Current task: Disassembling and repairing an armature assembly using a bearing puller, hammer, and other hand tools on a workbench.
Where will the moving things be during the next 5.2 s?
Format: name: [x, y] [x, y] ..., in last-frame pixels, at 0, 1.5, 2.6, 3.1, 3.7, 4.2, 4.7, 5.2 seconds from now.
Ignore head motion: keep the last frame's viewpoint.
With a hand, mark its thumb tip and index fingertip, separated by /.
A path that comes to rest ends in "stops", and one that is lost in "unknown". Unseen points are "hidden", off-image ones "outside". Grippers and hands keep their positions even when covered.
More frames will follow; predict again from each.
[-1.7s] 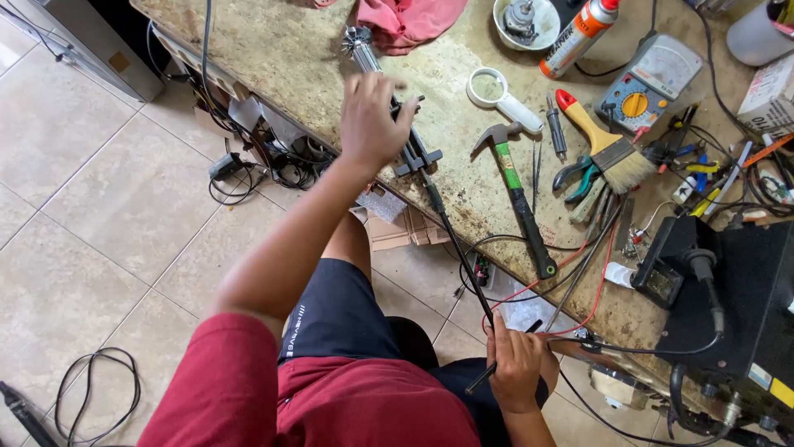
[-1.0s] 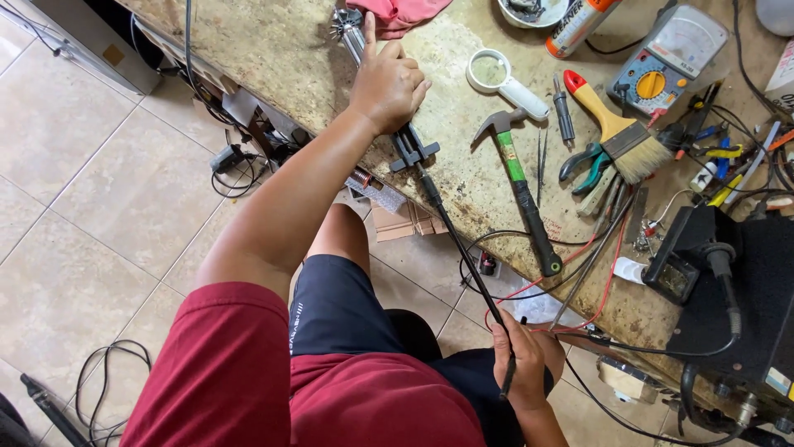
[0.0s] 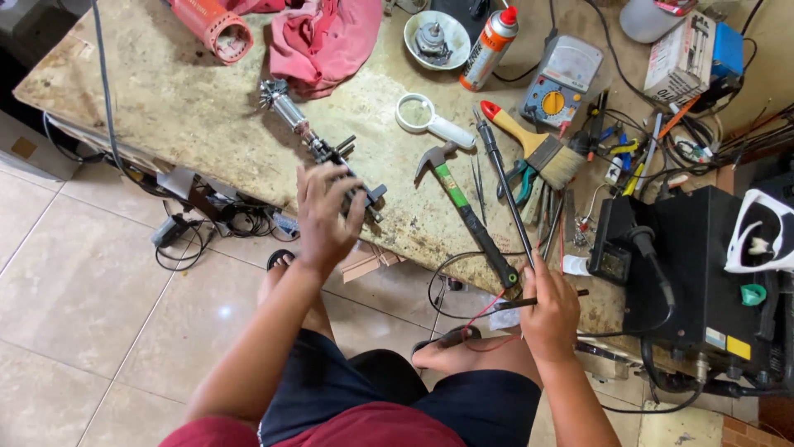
metal motor armature with fan: [289, 112] [281, 97] [277, 98] [276, 98] [273, 97] [277, 98] [289, 94] [287, 92]
black bearing puller: [349, 176] [340, 176] [334, 174] [332, 174] [333, 173] [335, 173] [342, 171] [339, 168]
black T-handle socket wrench: [514, 211] [308, 57] stops
orange spray can: [489, 51] [428, 92] [356, 159] [356, 158] [358, 145] [390, 136] [533, 22] [506, 42]
left hand: [365, 191]/[362, 183] [374, 218]/[357, 197] stops
right hand: [527, 273]/[533, 252] [424, 103]/[410, 63] [342, 171]/[328, 146] [342, 170]/[329, 144] [338, 156]/[320, 122] [363, 145]/[348, 104] outside [480, 174]/[483, 139]

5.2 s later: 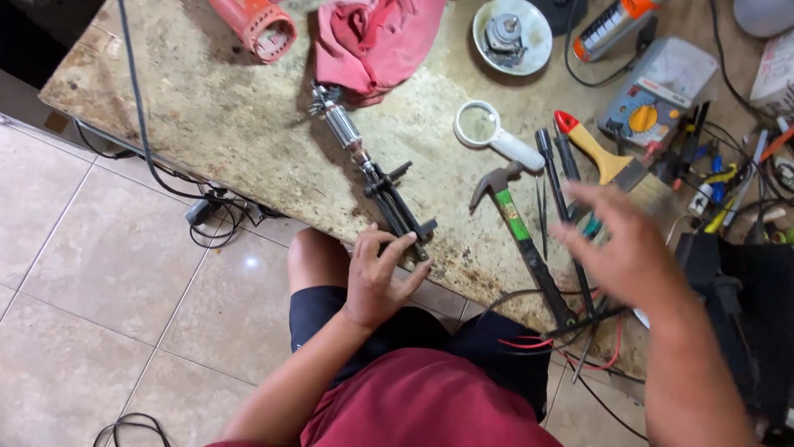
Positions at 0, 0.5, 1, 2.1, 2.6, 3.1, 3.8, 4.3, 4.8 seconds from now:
metal motor armature with fan: [341, 125] [353, 142] [342, 140] [342, 149] [347, 142] stops
black T-handle socket wrench: [567, 230] [567, 235] [618, 286] [467, 351] [445, 354] [444, 332] [445, 345] [443, 343] [452, 340]
left hand: [429, 259]/[411, 235] [436, 284]/[412, 230] [434, 278]/[441, 232] [434, 306]/[440, 232] [433, 294]/[432, 230] [435, 285]/[430, 233] [433, 282]/[438, 236] [425, 263]/[433, 241] [425, 264]/[434, 241]
right hand: [558, 230]/[564, 184] [585, 335]/[579, 311] [642, 382]/[642, 362] [494, 422]/[489, 403] [464, 423]/[460, 401] [476, 403]/[456, 406] [444, 424]/[495, 410] [469, 428]/[463, 402] [476, 446]/[544, 420]

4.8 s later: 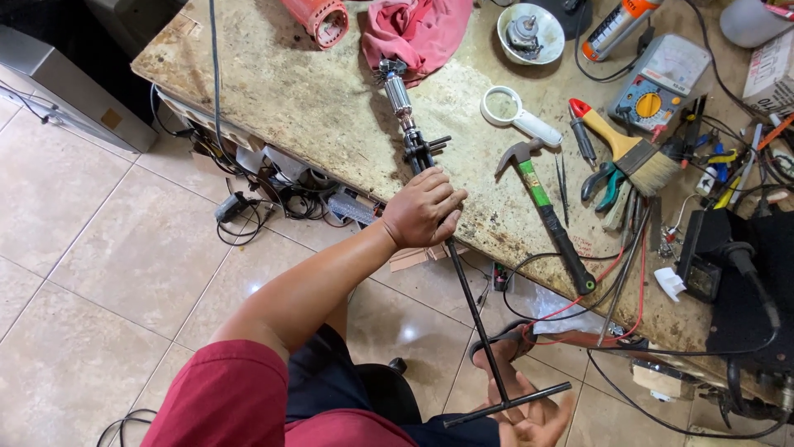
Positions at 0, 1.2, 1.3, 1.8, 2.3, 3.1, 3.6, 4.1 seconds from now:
right hand: [502, 416]/[570, 388] [511, 401]/[481, 395] [499, 404]/[501, 396] [516, 389]/[486, 394] [491, 399]/[514, 375] [535, 399]/[511, 374] [491, 398]/[507, 373] [510, 388]/[508, 368]

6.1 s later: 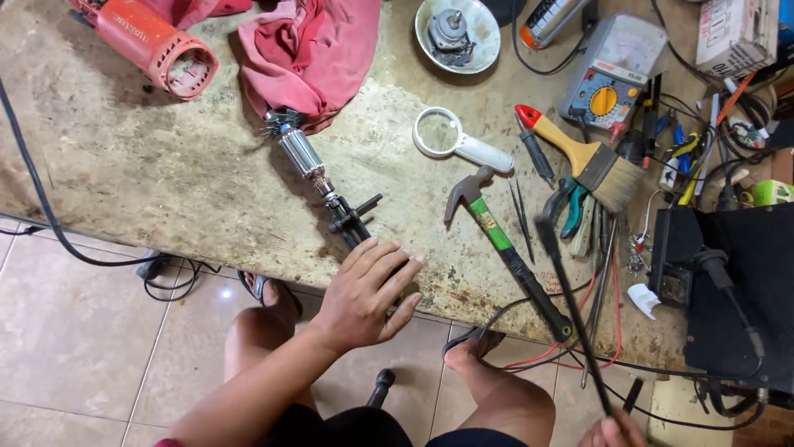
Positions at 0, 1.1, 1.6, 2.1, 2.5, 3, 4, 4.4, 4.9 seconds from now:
metal motor armature with fan: [301, 153] [291, 148] [306, 137] [362, 107] [360, 115] stops
black bearing puller: [351, 228] [356, 248] [339, 242] [376, 225] [369, 221] [368, 220] [369, 223] stops
black T-handle socket wrench: [578, 325] [535, 174] stops
orange spray can: [551, 17] [551, 17] [551, 17] [540, 18] [531, 19] [438, 210] [415, 207] [410, 203] [557, 42]
claw hammer with green and black handle: [504, 246] [504, 246] [497, 231] stops
left hand: [421, 298]/[422, 260] [306, 152]/[276, 153] [319, 150]/[318, 138] [367, 121]/[369, 119] [364, 117]/[370, 118] [366, 113]/[370, 115] [370, 115]/[374, 117] [369, 116]/[373, 117] [368, 124]/[376, 118]
right hand: [607, 399]/[602, 424] [433, 246]/[445, 222] [470, 245]/[496, 215] [559, 13]/outside outside [395, 204]/[389, 148] [385, 215]/[384, 163] [386, 214]/[383, 161] outside

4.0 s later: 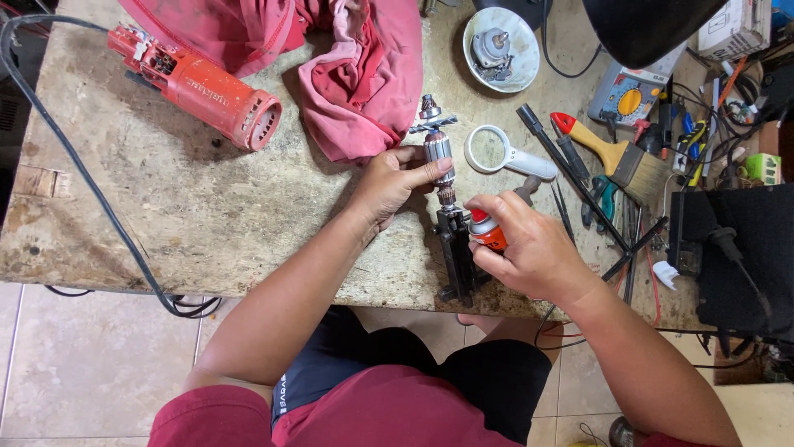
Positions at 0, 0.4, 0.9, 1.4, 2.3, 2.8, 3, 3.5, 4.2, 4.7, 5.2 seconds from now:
metal motor armature with fan: [438, 154] [439, 154] [437, 153] [440, 156] [582, 232] [577, 195] [576, 188] [551, 172] [537, 150] [510, 134] [508, 131]
black bearing puller: [455, 255] [455, 256] [459, 253] [463, 249] [526, 264] [526, 230] hidden hidden hidden hidden [450, 223]
orange spray can: [491, 233] [491, 233] [629, 88] [560, 87] [603, 81] stops
claw hammer with green and black handle: [530, 199] [530, 199] [530, 199] [530, 199] [616, 241] [565, 351] [546, 334] [506, 316] [507, 312] [538, 314] [545, 329]
left hand: [451, 158]/[443, 153] [451, 159]/[443, 153] [448, 165]/[445, 153] [451, 161]/[443, 156] [586, 267]/[576, 218] [600, 235]/[563, 195] [597, 231]/[545, 194] [577, 217]/[528, 179] [565, 185]/[506, 154] [539, 170]/[483, 143] [526, 169]/[477, 136]
right hand: [473, 248]/[470, 203] [474, 247]/[469, 201] [643, 50]/[712, 9] [573, 62]/[655, 10] [597, 239]/[591, 225] [521, 314]/[526, 310] [506, 299]/[505, 290] [475, 281]/[463, 261] [478, 277]/[466, 250] [501, 280]/[508, 268] [489, 287]/[507, 286]

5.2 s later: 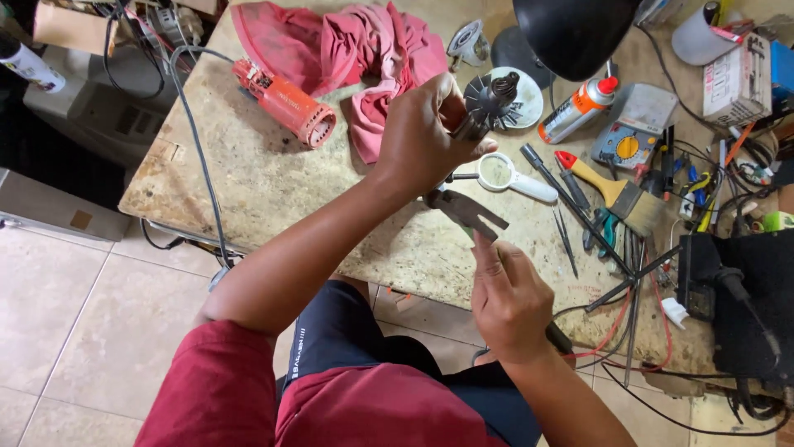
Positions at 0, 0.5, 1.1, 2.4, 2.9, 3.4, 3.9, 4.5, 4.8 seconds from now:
metal motor armature with fan: [480, 118] [489, 109] [485, 116] [462, 79] [464, 86] [467, 108] [453, 112] [457, 113] [456, 104]
black bearing puller: [438, 186] [441, 182] [455, 191] [440, 161] [438, 168] [441, 187] [428, 189] [438, 192] [435, 190]
claw hammer with green and black handle: [496, 255] [512, 243] [509, 228] [494, 243] [498, 245] [506, 233] [570, 250] [517, 265] [511, 265]
left hand: [495, 148]/[459, 120] [502, 141]/[467, 112] [505, 143]/[488, 111] [467, 98]/[471, 60] [461, 103]/[471, 56] [467, 130]/[480, 84] [455, 138]/[465, 99] [455, 133]/[464, 94] [454, 120]/[470, 93]
right hand: [470, 252]/[476, 233] [505, 256]/[508, 224] [508, 245]/[507, 220] [485, 255]/[491, 229] [493, 266]/[497, 233] [516, 257]/[527, 232] [540, 270]/[572, 251] [507, 280]/[525, 269] [504, 283]/[524, 261]

